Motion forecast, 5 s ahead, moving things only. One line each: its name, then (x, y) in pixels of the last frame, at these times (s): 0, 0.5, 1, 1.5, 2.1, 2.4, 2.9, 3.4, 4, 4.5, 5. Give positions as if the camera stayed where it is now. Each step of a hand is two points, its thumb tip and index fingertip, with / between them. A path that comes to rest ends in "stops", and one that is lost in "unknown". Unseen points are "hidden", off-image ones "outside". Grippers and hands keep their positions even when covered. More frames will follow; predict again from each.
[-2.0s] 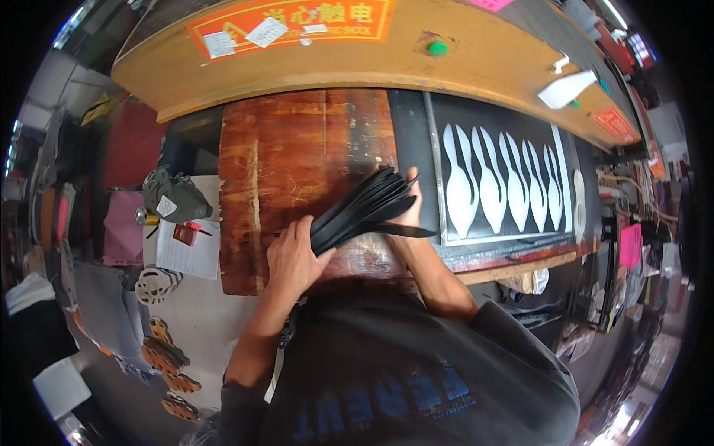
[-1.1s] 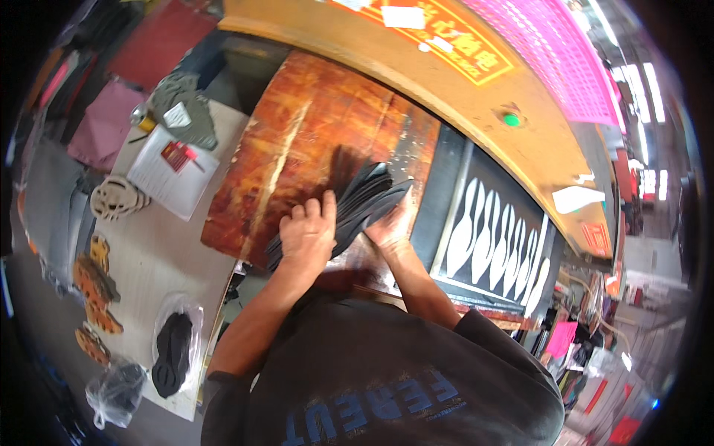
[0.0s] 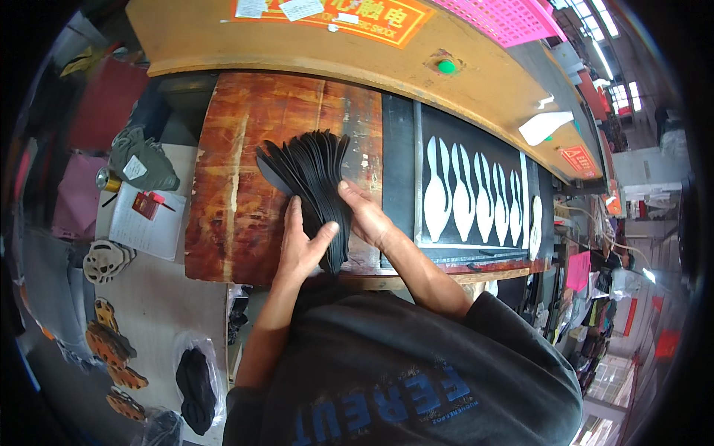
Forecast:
thick stack of black shoe cutouts: (317, 192) (303, 190) (313, 177) (308, 177) (302, 179) (304, 181) (301, 181) (300, 182) (294, 180) (318, 171) (314, 164)
small pile of black shoe cutouts: hidden hidden hidden hidden hidden hidden hidden hidden (344, 179) (388, 170) (388, 170)
left hand: (335, 224)/(295, 193) (322, 222)/(297, 189) (328, 222)/(303, 187) (318, 223)/(303, 196) (317, 224)/(300, 198) (315, 224)/(298, 198) (315, 223)/(299, 200) (316, 223)/(299, 199) (312, 220)/(296, 196) (339, 242)/(312, 191) (325, 205)/(308, 174)
right hand: (338, 178)/(328, 177) (301, 189)/(301, 170) (334, 173)/(314, 179) (330, 215)/(319, 182) (328, 210)/(318, 185) (330, 207)/(321, 185) (326, 210)/(322, 184) (325, 207)/(330, 180) (351, 198)/(345, 175) (318, 193)/(341, 168) (334, 198)/(323, 162)

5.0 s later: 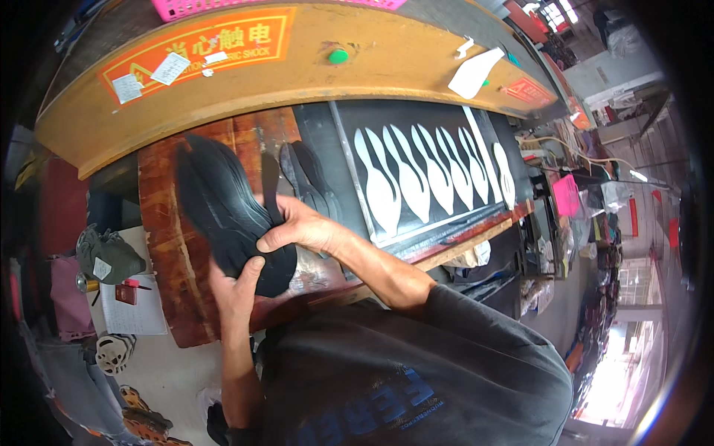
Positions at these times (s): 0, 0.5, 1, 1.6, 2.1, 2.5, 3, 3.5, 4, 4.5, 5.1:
thick stack of black shoe cutouts: (234, 217) (257, 243) (247, 232) (261, 239) (236, 260) (243, 260) (244, 262) stops
left hand: (259, 252)/(236, 226) (272, 250)/(250, 218) (244, 261)/(213, 230) (250, 290)/(217, 258) (228, 266)/(246, 262) (227, 272)/(252, 264) (234, 276)/(253, 269) (229, 277)/(250, 261) (230, 275)/(252, 262) stops
right hand: (261, 245)/(243, 211) (253, 258)/(236, 213) (292, 174)/(247, 185) (299, 169)/(253, 184) (279, 191)/(255, 219) (263, 256)/(257, 247) (264, 281)/(252, 265) (268, 273)/(260, 253) (264, 284)/(265, 278) stops

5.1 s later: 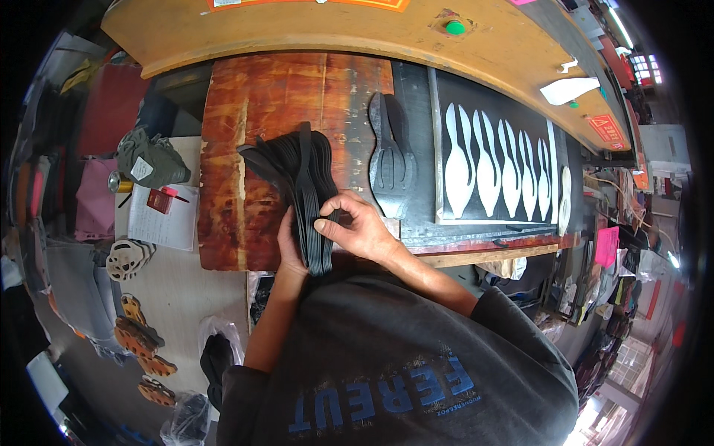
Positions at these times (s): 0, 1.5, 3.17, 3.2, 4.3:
thick stack of black shoe cutouts: (307, 201) (308, 200) (308, 194) (308, 194) (287, 188)
left hand: (285, 207)/(310, 196) (289, 206)/(315, 195) (285, 208)/(312, 196) (285, 208)/(312, 196) (299, 230)/(275, 207)
right hand: (320, 225)/(325, 215) (319, 225)/(321, 213) (318, 226)/(302, 203) (318, 226)/(303, 203) (300, 173)/(281, 173)

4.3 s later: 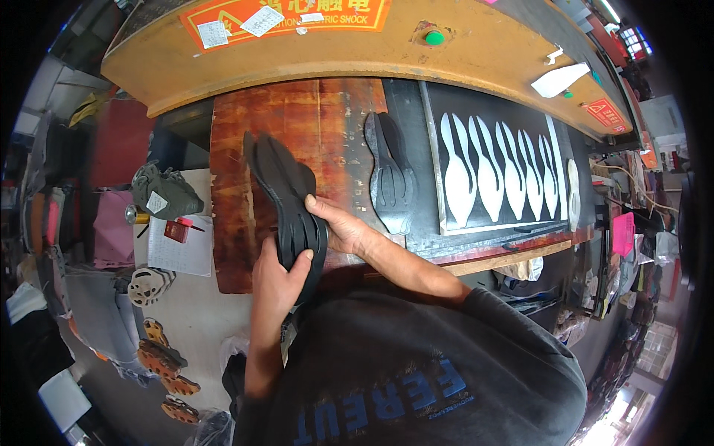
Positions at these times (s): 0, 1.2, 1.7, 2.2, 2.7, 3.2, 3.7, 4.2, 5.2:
thick stack of black shoe cutouts: (292, 214) (297, 228) (296, 235) (296, 233) stops
small pile of black shoe cutouts: (390, 171) (390, 171) (389, 172) (390, 171) (389, 171) (389, 171) (389, 171) (388, 170) (368, 188)
left hand: (306, 253)/(283, 233) (285, 230)/(288, 220) (273, 231)/(297, 222) (275, 230)/(301, 231) (273, 230)/(297, 233) (278, 233)/(302, 222) (279, 232)/(303, 221) (279, 232)/(303, 222) (272, 230)/(306, 220)
right hand: (302, 200)/(287, 200) (287, 201)/(299, 187) (391, 201)/(416, 179) (395, 200)/(415, 175) (396, 200)/(414, 175) (399, 198)/(415, 175) (400, 198)/(415, 174) (401, 195)/(414, 169) (369, 205)/(365, 197)

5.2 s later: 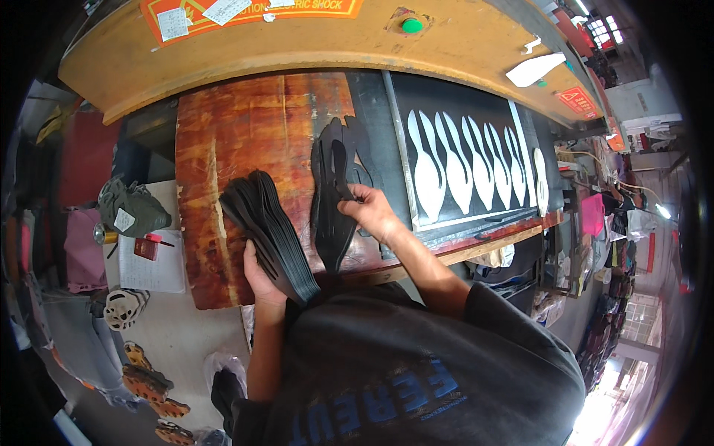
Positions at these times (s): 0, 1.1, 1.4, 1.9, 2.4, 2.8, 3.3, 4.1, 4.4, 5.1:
thick stack of black shoe cutouts: (271, 236) (266, 239) (279, 234) (284, 234) (278, 232) (271, 259) (276, 250) (292, 195) (310, 208) (278, 259)
small pile of black shoe cutouts: (338, 190) (337, 185) (332, 181) (351, 138) (352, 107) (354, 113) stops
left hand: (243, 240)/(277, 227) (242, 250)/(270, 229) (257, 242)/(283, 226) (265, 240)/(286, 229) (269, 241)/(289, 228) (242, 263)/(258, 248) (256, 256)/(273, 241) (299, 252)/(265, 230) (302, 253)/(272, 232) (302, 304)/(268, 290)
right hand: (340, 207)/(335, 199) (344, 182)/(358, 164) (338, 174)/(338, 159) (356, 137)/(366, 110) (371, 135)/(370, 115) (293, 237)/(285, 249) (278, 238)/(281, 244) (304, 227)/(278, 181) (336, 138)/(285, 152) (301, 167)/(251, 199)

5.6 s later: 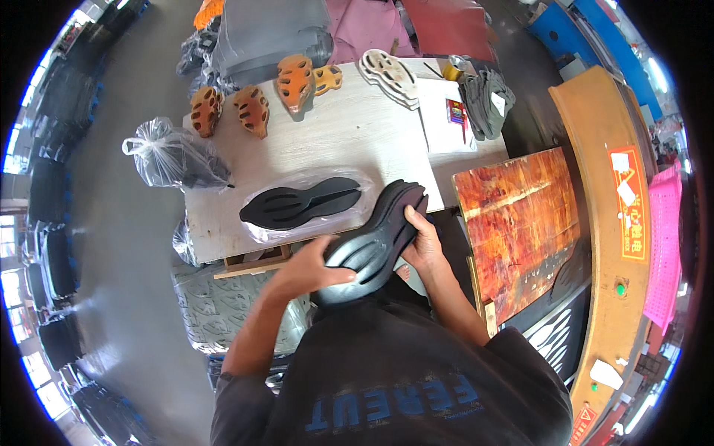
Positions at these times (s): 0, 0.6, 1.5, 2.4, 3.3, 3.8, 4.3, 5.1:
thick stack of black shoe cutouts: (374, 243) (308, 204) (305, 201) (307, 199) (305, 201) (307, 200) stops
left hand: (352, 275)/(341, 244) (257, 204)/(259, 196) (341, 211)/(348, 157) (323, 197)/(323, 152) (318, 184)/(335, 152) (309, 185)/(320, 156) (326, 198)/(343, 160) (327, 211)/(331, 176)
right hand: (411, 206)/(394, 198) (346, 185)/(347, 181) (376, 248)/(380, 243) (336, 215)/(330, 216) (340, 208)/(339, 212) (339, 208)/(336, 213) (340, 207)/(337, 213) (342, 200)/(338, 213)

